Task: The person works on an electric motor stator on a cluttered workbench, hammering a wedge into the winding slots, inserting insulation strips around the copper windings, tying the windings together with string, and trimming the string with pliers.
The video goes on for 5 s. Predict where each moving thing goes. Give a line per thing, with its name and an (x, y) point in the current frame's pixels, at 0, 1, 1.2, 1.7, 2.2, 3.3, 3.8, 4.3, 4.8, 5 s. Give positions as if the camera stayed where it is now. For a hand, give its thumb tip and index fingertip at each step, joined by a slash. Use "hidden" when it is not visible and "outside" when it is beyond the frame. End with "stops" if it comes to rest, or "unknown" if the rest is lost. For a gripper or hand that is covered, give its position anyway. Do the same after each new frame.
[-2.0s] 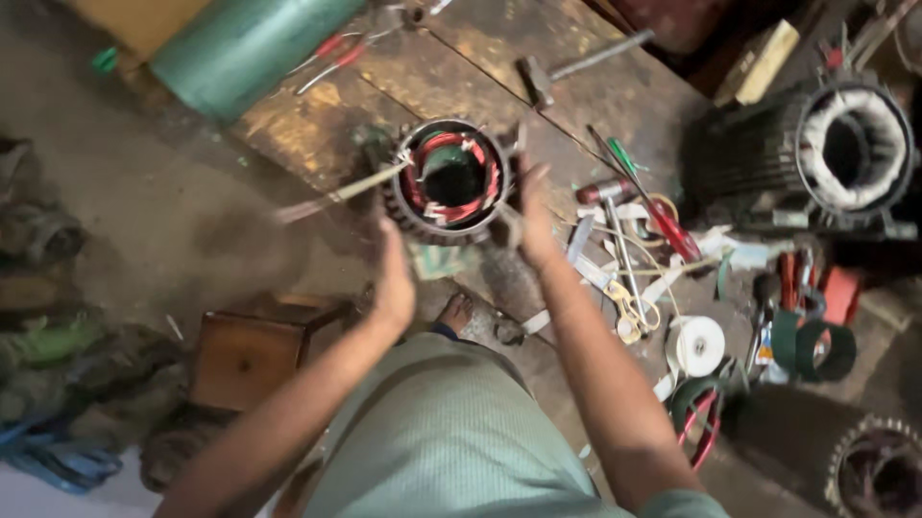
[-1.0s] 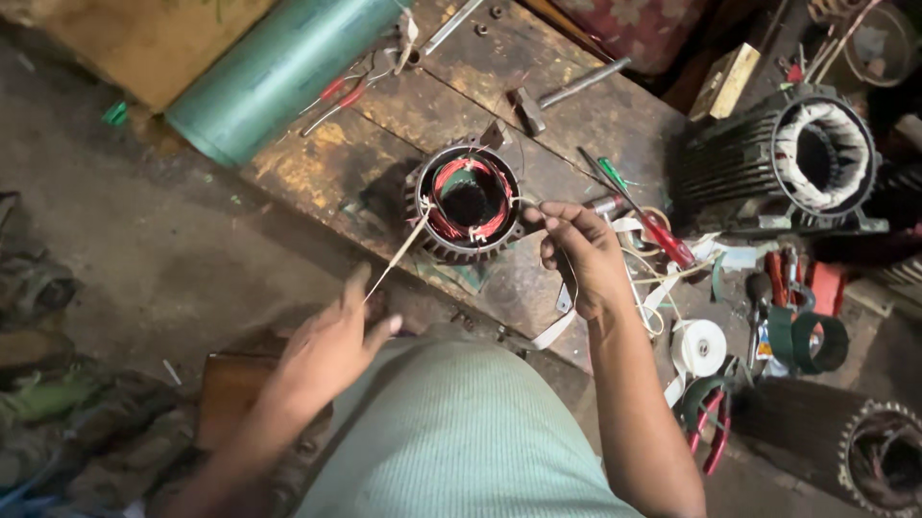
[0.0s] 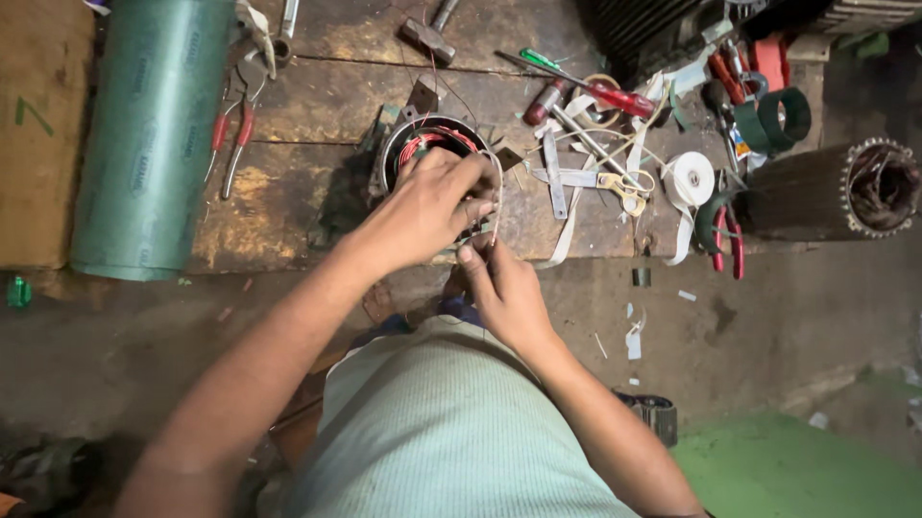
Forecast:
left hand: (487, 209)/(492, 179) (490, 212)/(504, 194) (490, 210)/(503, 190) stops
right hand: (465, 252)/(467, 255) (461, 252)/(467, 261) (500, 239)/(514, 228) (502, 224)/(510, 213) (501, 230)/(510, 218) (515, 217)/(513, 219) (507, 223)/(508, 221) (523, 221)/(509, 231) (523, 231)/(515, 233) (516, 231)/(523, 223)

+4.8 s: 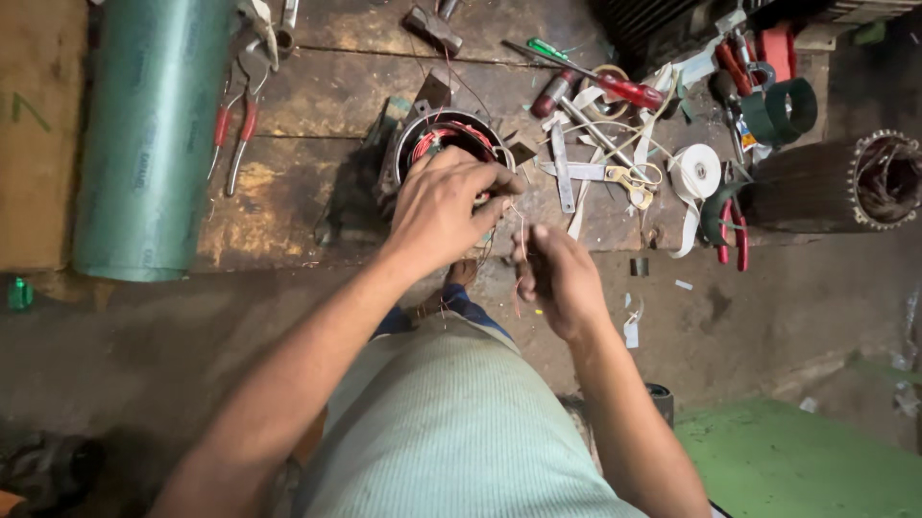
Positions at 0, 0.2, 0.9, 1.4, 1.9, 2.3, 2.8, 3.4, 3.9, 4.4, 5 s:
red-handled cutting pliers: (730, 223) (730, 223) (730, 223) (730, 223) (736, 207) (736, 179) (601, 223) (578, 222) (553, 219) (539, 224) (531, 227)
curled green insulation strip: (719, 214) (719, 214) (719, 214) (719, 214) (751, 188) (732, 104) (717, 111) stops
left hand: (503, 206)/(513, 188) (503, 203)/(514, 187) (510, 203)/(515, 185) (494, 201)/(488, 193) (485, 247)/(476, 243) (512, 247)/(506, 242) (548, 223)/(522, 239) (553, 240)/(533, 238) (540, 244)/(523, 236) (529, 246)/(541, 238) (542, 272)/(530, 252)
right hand: (539, 228)/(530, 231) (533, 229)/(539, 221) (534, 222)/(517, 231) (743, 230)/(756, 225) (736, 202)/(742, 203) (757, 198)/(745, 201) (616, 252)/(598, 239) (605, 252)/(577, 227) (586, 248)/(559, 232) (550, 253)/(533, 248) (551, 255)/(532, 233)

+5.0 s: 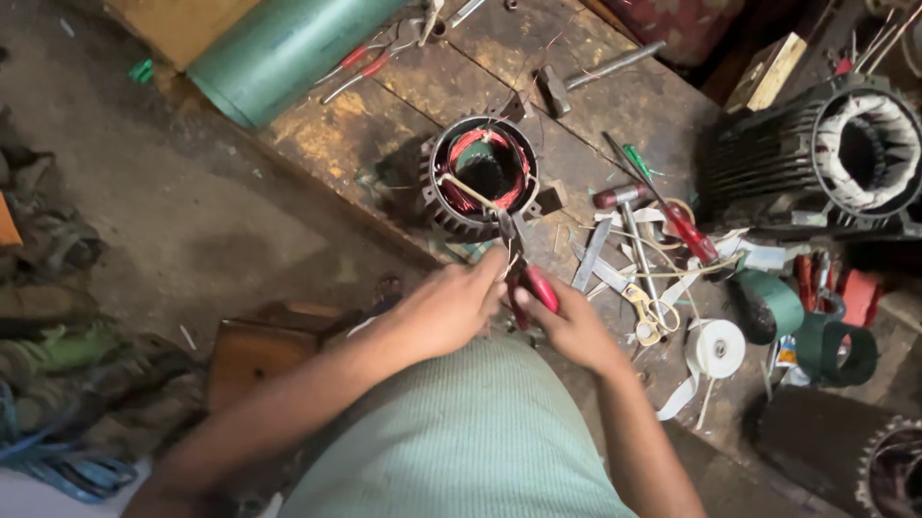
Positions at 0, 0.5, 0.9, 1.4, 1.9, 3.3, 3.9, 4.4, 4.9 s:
red-handled cutting pliers: (524, 270) (525, 325) (510, 315) (507, 302) (515, 306) (515, 318) (517, 291) (560, 301) (579, 251)
short copper wire offcut: (510, 265) (335, 129) (449, 75) stops
left hand: (497, 290)/(499, 269) (321, 77)/(338, 75) (510, 195)/(500, 180) (525, 218)/(510, 203) (529, 224)/(512, 208) (532, 214)/(520, 201) (537, 211)/(521, 198) (517, 213)/(518, 196) (510, 228)/(508, 207)
right hand: (523, 300)/(521, 276) (511, 350)/(533, 340) (490, 336)/(509, 339) (486, 323)/(512, 324) (484, 333)/(515, 327) (494, 334)/(504, 347) (499, 318)/(524, 319) (551, 323)/(569, 316) (571, 247)/(585, 229)

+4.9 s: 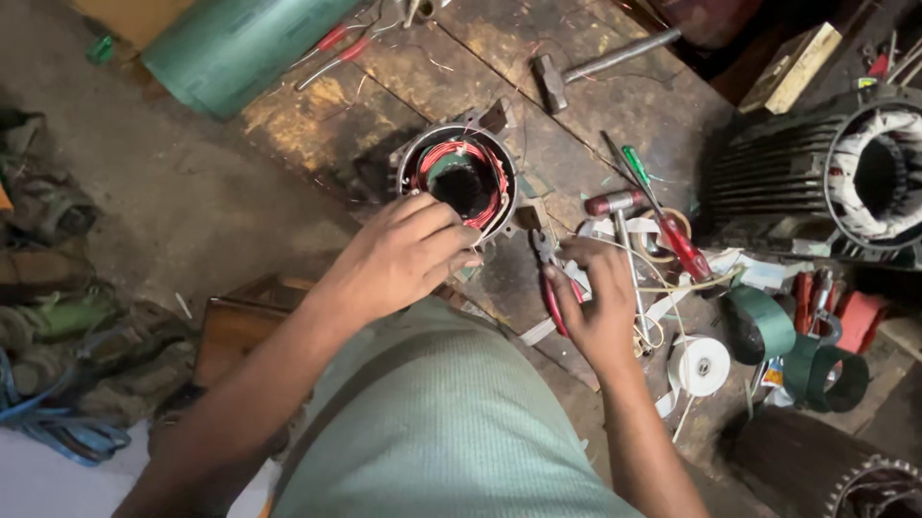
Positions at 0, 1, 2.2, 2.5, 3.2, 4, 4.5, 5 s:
left hand: (471, 262)/(470, 239) (470, 232)/(460, 224) (437, 241)/(436, 225) (437, 235)/(440, 215) (492, 245)/(488, 222) (479, 167)/(486, 154) (440, 231)/(453, 213) (441, 212)/(452, 196)
right hand: (543, 274)/(560, 256) (499, 223)/(501, 215) (464, 238)/(465, 224) (489, 234)/(493, 217) (525, 233)/(531, 221) (514, 233)/(529, 228) (488, 267)/(508, 235) (432, 294)/(423, 279)

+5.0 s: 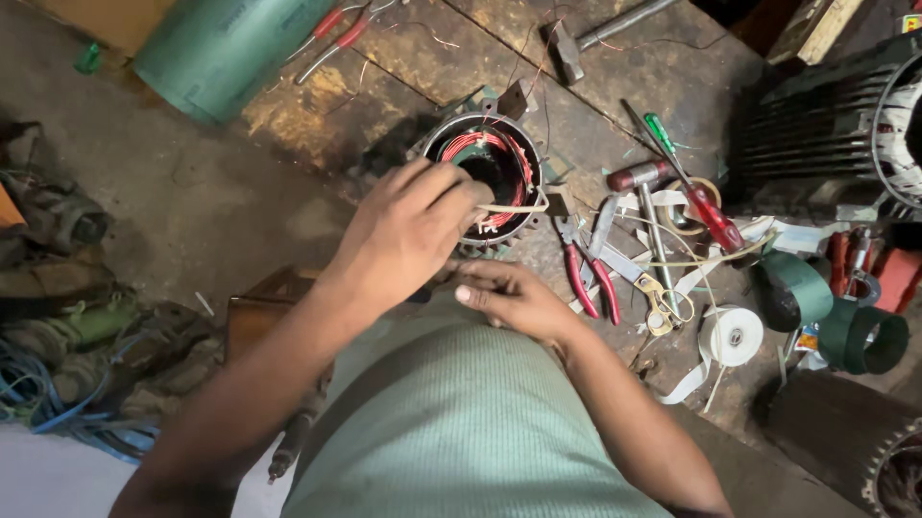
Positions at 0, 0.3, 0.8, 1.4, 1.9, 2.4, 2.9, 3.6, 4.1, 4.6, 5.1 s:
left hand: (470, 216)/(481, 200) (464, 210)/(470, 195) (474, 228)/(484, 208) (495, 189)/(489, 170) (460, 127)/(449, 104) (503, 198)/(524, 169) (441, 66)/(453, 82) (556, 183)/(551, 174) (540, 168)/(536, 160) (533, 183)/(532, 153) (515, 178)/(513, 166)
right hand: (461, 294)/(450, 278) (504, 289)/(496, 296) (511, 226)/(546, 201) (516, 254)/(532, 228) (528, 244)/(532, 229) (522, 243)/(531, 229) (518, 243)/(529, 232) (514, 222)/(553, 199) (521, 206)/(543, 186) (521, 209)/(539, 193) (519, 213)/(534, 179)

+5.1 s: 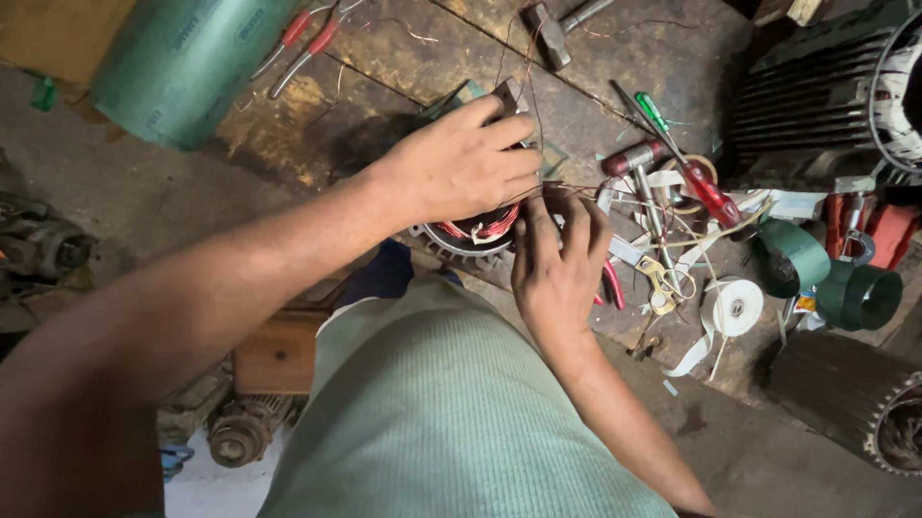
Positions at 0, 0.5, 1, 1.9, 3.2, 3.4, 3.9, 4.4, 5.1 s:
small motor stator with copper windings: (470, 194) (470, 194) (489, 207) (460, 217) (454, 193) (469, 195) (483, 200) stops
left hand: (514, 189)/(511, 177) (394, 135)/(404, 93) (428, 237)/(413, 181) (414, 222)/(412, 202) (446, 200)/(458, 171) (495, 193)/(513, 160) (568, 157)/(571, 134) (509, 207)/(523, 180) (516, 189)/(521, 169)
right hand: (521, 223)/(534, 189) (543, 264)/(583, 219) (536, 231)/(561, 182) (483, 267)/(487, 251) (532, 237)/(550, 220) (522, 210)/(537, 207) (588, 249)/(583, 247) (539, 214)/(545, 196) (548, 186)/(548, 164)

